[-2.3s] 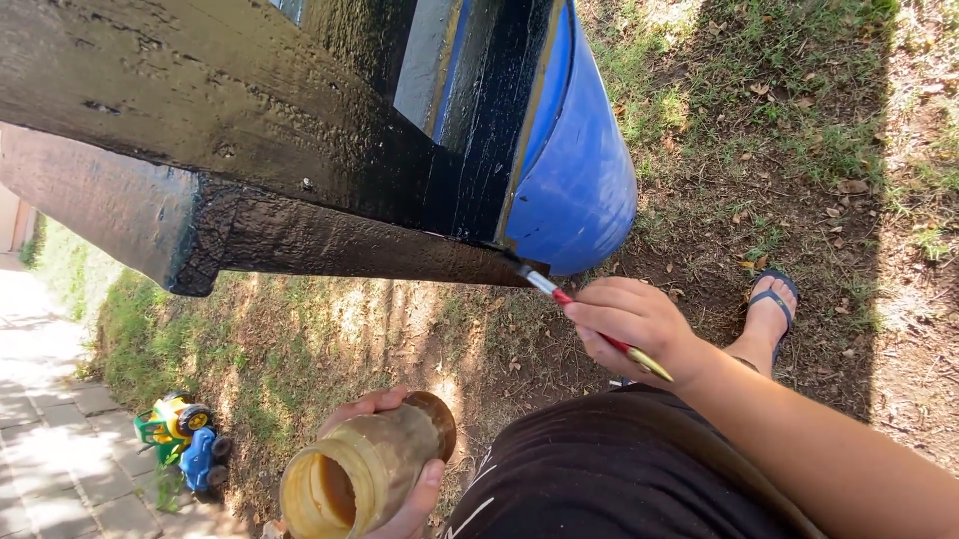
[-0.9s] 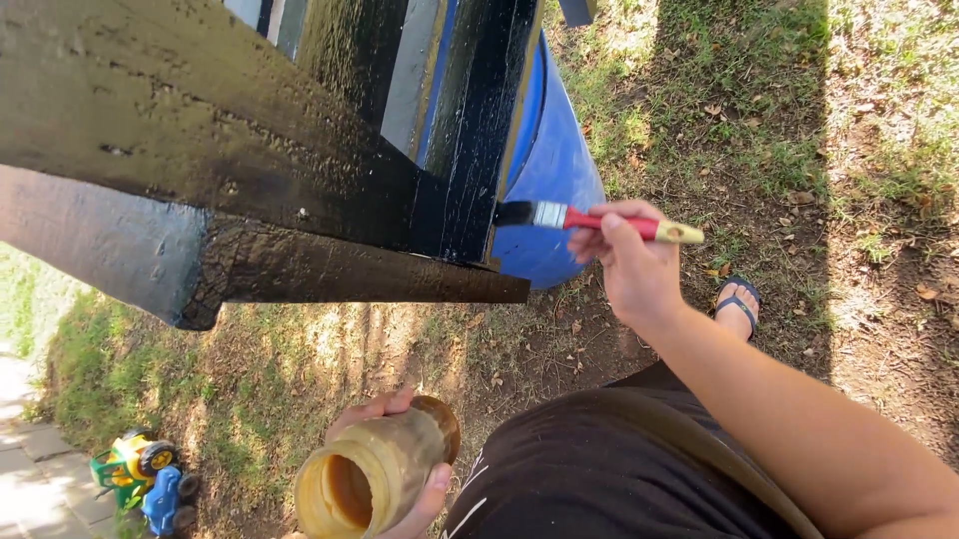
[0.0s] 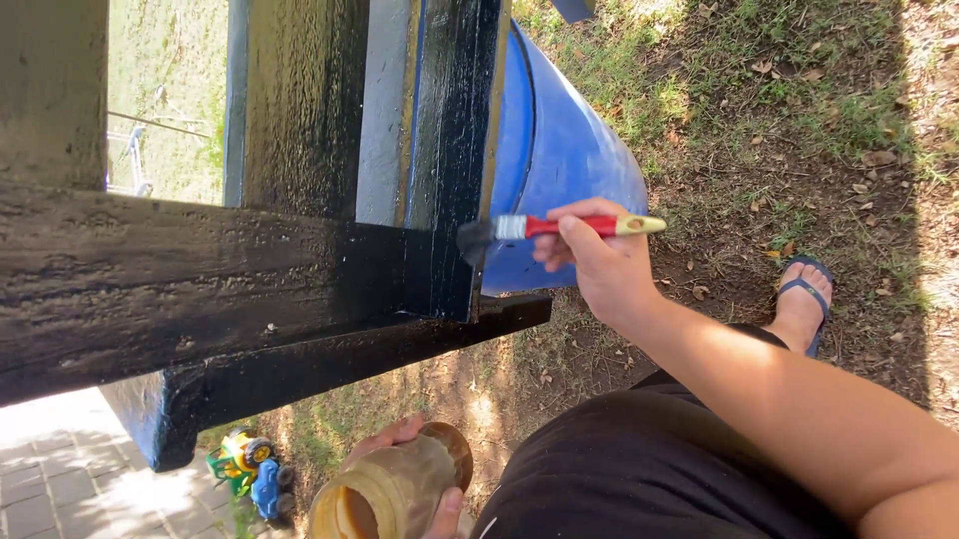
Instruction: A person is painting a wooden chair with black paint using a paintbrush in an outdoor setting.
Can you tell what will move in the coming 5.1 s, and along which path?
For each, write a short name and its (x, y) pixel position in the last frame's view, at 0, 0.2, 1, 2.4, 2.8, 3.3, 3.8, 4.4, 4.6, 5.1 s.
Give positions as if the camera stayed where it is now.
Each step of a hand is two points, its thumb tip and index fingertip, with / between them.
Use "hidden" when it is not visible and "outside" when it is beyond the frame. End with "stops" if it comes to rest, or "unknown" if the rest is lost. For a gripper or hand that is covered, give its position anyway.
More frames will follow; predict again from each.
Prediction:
red-handled paintbrush: (560, 228) (571, 159) (579, 175) (557, 223) (598, 181) (567, 272) (545, 314) (609, 73) (568, 169) (583, 176)
open yellowish paint jar: (393, 485) (396, 478) (406, 469) (424, 468) (421, 471) (414, 489) (412, 501) (428, 492) (433, 485) (435, 479)
left hand: (462, 487)/(412, 428) (465, 481)/(412, 421) (467, 480)/(405, 419) (492, 480)/(436, 422) (489, 478)/(432, 422) (481, 497)/(424, 434) (475, 510)/(421, 447) (484, 506)/(423, 451) (488, 499)/(417, 447) (505, 488)/(445, 433)
right hand: (564, 218)/(552, 221) (574, 158)/(562, 155) (571, 166)/(560, 171) (556, 219)/(544, 223) (591, 184)/(582, 183) (556, 268)/(548, 281) (546, 329)/(543, 330) (605, 88)/(595, 76) (564, 168)/(550, 173) (579, 176)/(568, 176)

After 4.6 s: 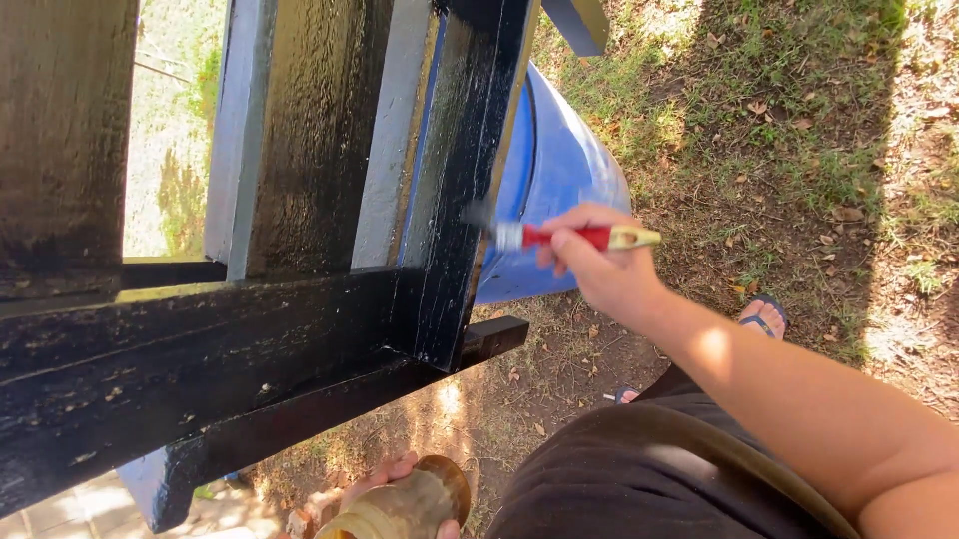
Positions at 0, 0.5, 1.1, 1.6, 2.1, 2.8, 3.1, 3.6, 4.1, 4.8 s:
red-handled paintbrush: (560, 237) (573, 242) (554, 264) (579, 143) (551, 224) (598, 214) (563, 249) (551, 231) (609, 129) (599, 194)
open yellowish paint jar: (402, 506) (405, 503) (402, 504) (409, 507) (413, 508) (411, 521) (415, 523) (418, 517) (420, 514) (428, 513)
left hand: (451, 523)/(389, 467) (468, 517)/(417, 457) (463, 520)/(407, 464) (466, 522)/(412, 462) (476, 520)/(419, 464) (468, 536)/(404, 483) outside/(408, 483) (478, 533)/(415, 473) (472, 525)/(423, 471) (482, 529)/(427, 470)
right hand: (557, 235)/(543, 238) (570, 241)/(559, 240) (549, 259)/(539, 262) (574, 130)/(575, 137) (543, 222)/(536, 224) (582, 221)/(574, 225) (549, 253)/(544, 249) (544, 240)/(537, 238) (602, 122)/(601, 127) (591, 182)/(589, 188)

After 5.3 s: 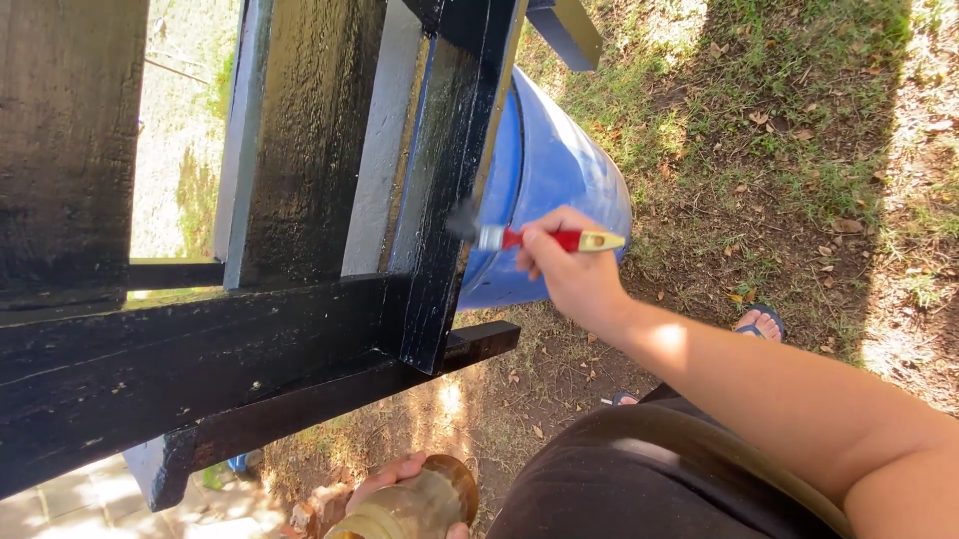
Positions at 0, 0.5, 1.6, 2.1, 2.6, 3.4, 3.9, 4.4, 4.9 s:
red-handled paintbrush: (535, 240) (593, 97) (693, 391) (413, 466) (467, 348) (601, 128) (593, 131) (584, 131) (590, 118)
open yellowish paint jar: (408, 506) (419, 493) (483, 398) (456, 451) (461, 403) (434, 392) (457, 400) (461, 399) (453, 391)
left hand: (456, 519)/(421, 464) (480, 510)/(421, 450) (528, 409)/(455, 351) (485, 456)/(427, 406) (494, 421)/(432, 368) (498, 390)/(443, 338) (518, 400)/(460, 352) (522, 399)/(461, 350) (512, 391)/(451, 351)
right hand: (531, 235)/(526, 242) (590, 88)/(588, 96) (653, 191)/(683, 206) (405, 488)/(401, 471) (458, 327)/(461, 334) (597, 132)/(599, 128) (595, 136)/(594, 130) (580, 136)/(582, 132) (581, 115)/(581, 119)

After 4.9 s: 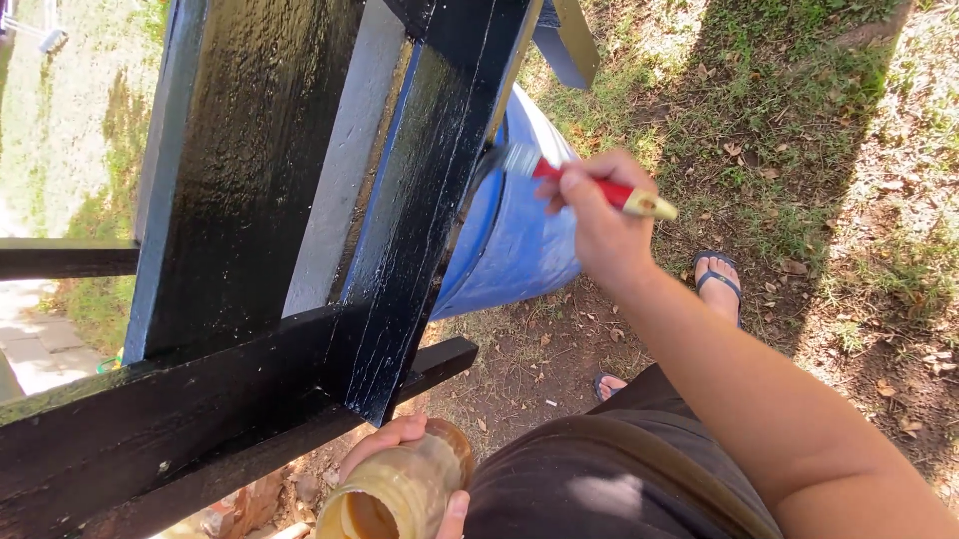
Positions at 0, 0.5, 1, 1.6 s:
red-handled paintbrush: (578, 181) (518, 299) (574, 185) (514, 216)
open yellowish paint jar: (396, 485) (392, 477) (381, 486) (358, 474)
left hand: (462, 489)/(398, 431) (457, 484)/(396, 425) (448, 492)/(383, 434) (426, 480)/(365, 420)
right hand: (569, 175)/(568, 181) (510, 300)/(509, 297) (572, 189)/(567, 184) (505, 216)/(519, 238)

